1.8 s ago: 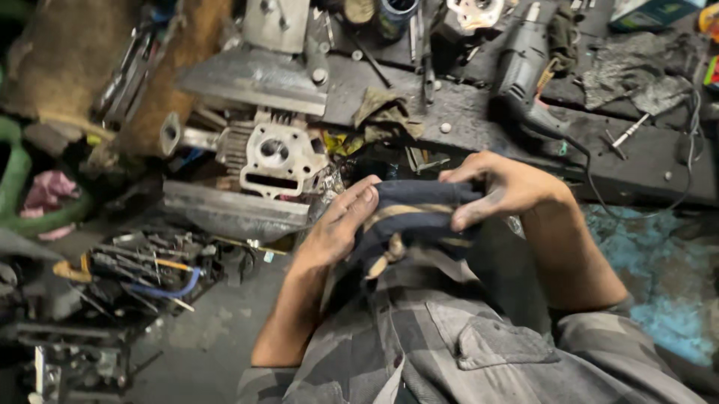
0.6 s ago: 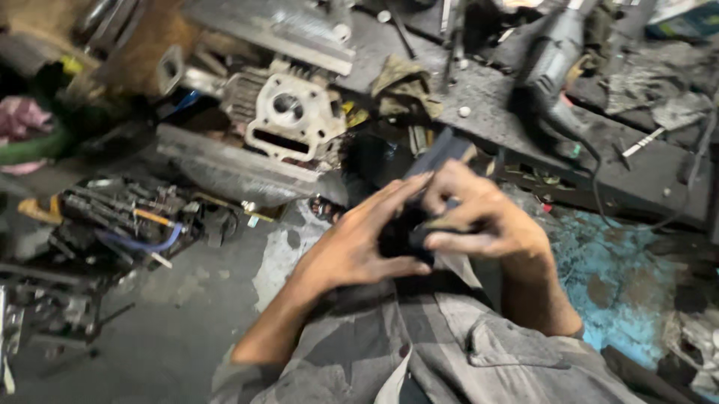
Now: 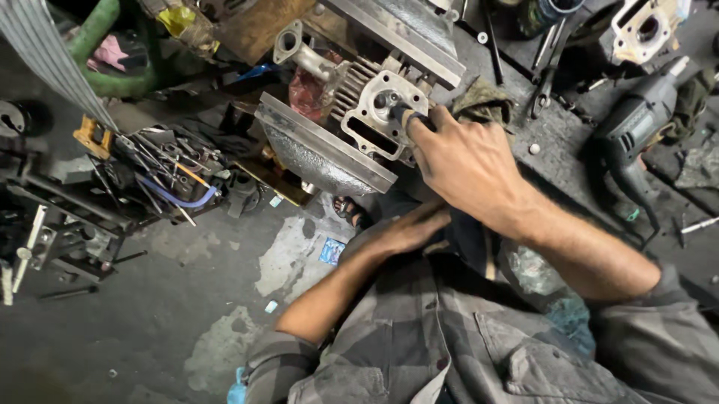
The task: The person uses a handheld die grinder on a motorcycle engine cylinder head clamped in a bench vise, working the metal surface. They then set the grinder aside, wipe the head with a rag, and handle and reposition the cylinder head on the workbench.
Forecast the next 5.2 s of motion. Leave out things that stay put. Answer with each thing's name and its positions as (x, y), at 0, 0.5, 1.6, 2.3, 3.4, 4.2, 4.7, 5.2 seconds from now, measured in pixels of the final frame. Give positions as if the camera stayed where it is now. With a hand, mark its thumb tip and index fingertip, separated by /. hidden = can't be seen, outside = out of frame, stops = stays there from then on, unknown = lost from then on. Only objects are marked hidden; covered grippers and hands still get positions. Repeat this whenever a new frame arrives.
dark blue rag with tan stripes: (463, 219) (487, 209) (483, 211) (484, 204) (512, 212) (468, 202) (442, 211) (494, 227)
left hand: (453, 215)/(452, 196) (466, 215)/(459, 186) (462, 226)/(470, 205) (445, 217)/(441, 205) (442, 248)/(445, 214) (421, 242)/(429, 227) (445, 248)/(452, 247) (468, 232)/(476, 229)
right hand: (431, 145)/(432, 135) (454, 140)/(449, 124) (432, 134)/(440, 124) (439, 127)/(441, 104) (490, 149)/(486, 137) (447, 152)/(433, 144) (436, 174)/(430, 168) (504, 242)/(494, 199)

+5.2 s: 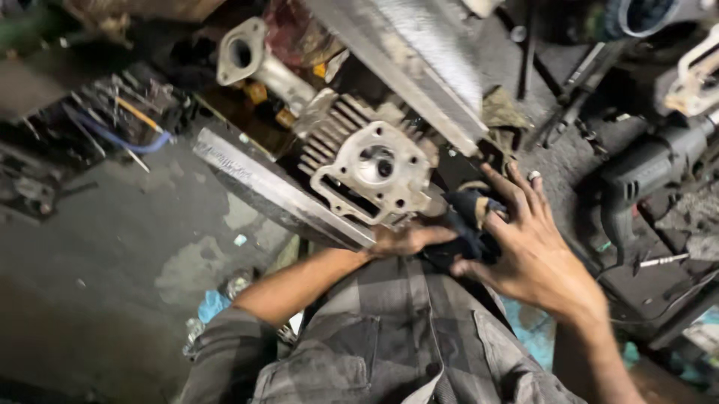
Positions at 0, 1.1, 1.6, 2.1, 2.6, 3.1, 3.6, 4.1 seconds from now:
dark blue rag with tan stripes: (470, 224) (711, 201) (711, 201) (711, 201) (711, 201) (711, 201) hidden hidden
small engine valve: hidden outside (703, 44) (427, 159) (403, 173) (388, 163) (387, 155) (383, 153)
left hand: (443, 226)/(451, 218) (424, 304)/(448, 291) (416, 233)/(432, 222) (436, 221)/(452, 219) (402, 213)/(426, 199) (414, 222)/(418, 186) (409, 188)/(399, 160) (404, 178)/(411, 156)
right hand: (474, 263)/(477, 216) outside (654, 23)/(705, 13) (460, 153)/(478, 139) (418, 180)/(423, 179) (434, 165)/(397, 154) (426, 162)/(401, 155) (418, 165)/(391, 150)

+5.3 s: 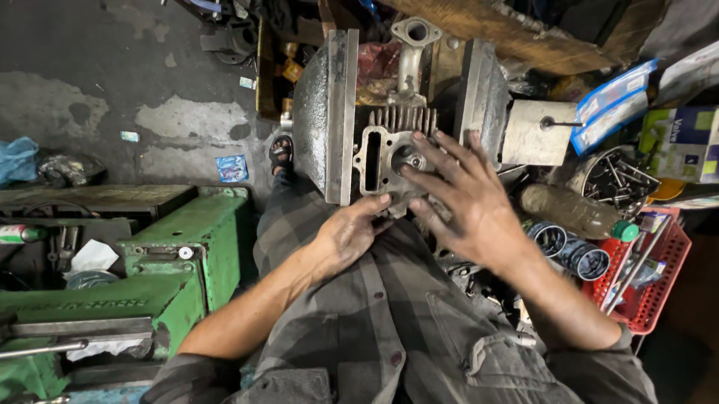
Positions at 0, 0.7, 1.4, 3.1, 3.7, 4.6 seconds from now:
small engine valve: (403, 168) (407, 165) (413, 167) hidden (532, 133) (548, 149)
steel vise handle: (285, 118) (285, 118) (285, 118) (285, 118) (286, 143) (286, 184)
left hand: (381, 200)/(396, 198) (385, 205)/(399, 203) (391, 205)/(401, 202) (369, 204)/(356, 214) (311, 206)/(323, 196) (292, 208)/(298, 222)
right hand: (412, 202)/(408, 169) (422, 197)/(418, 164) (434, 205)/(444, 155) unknown

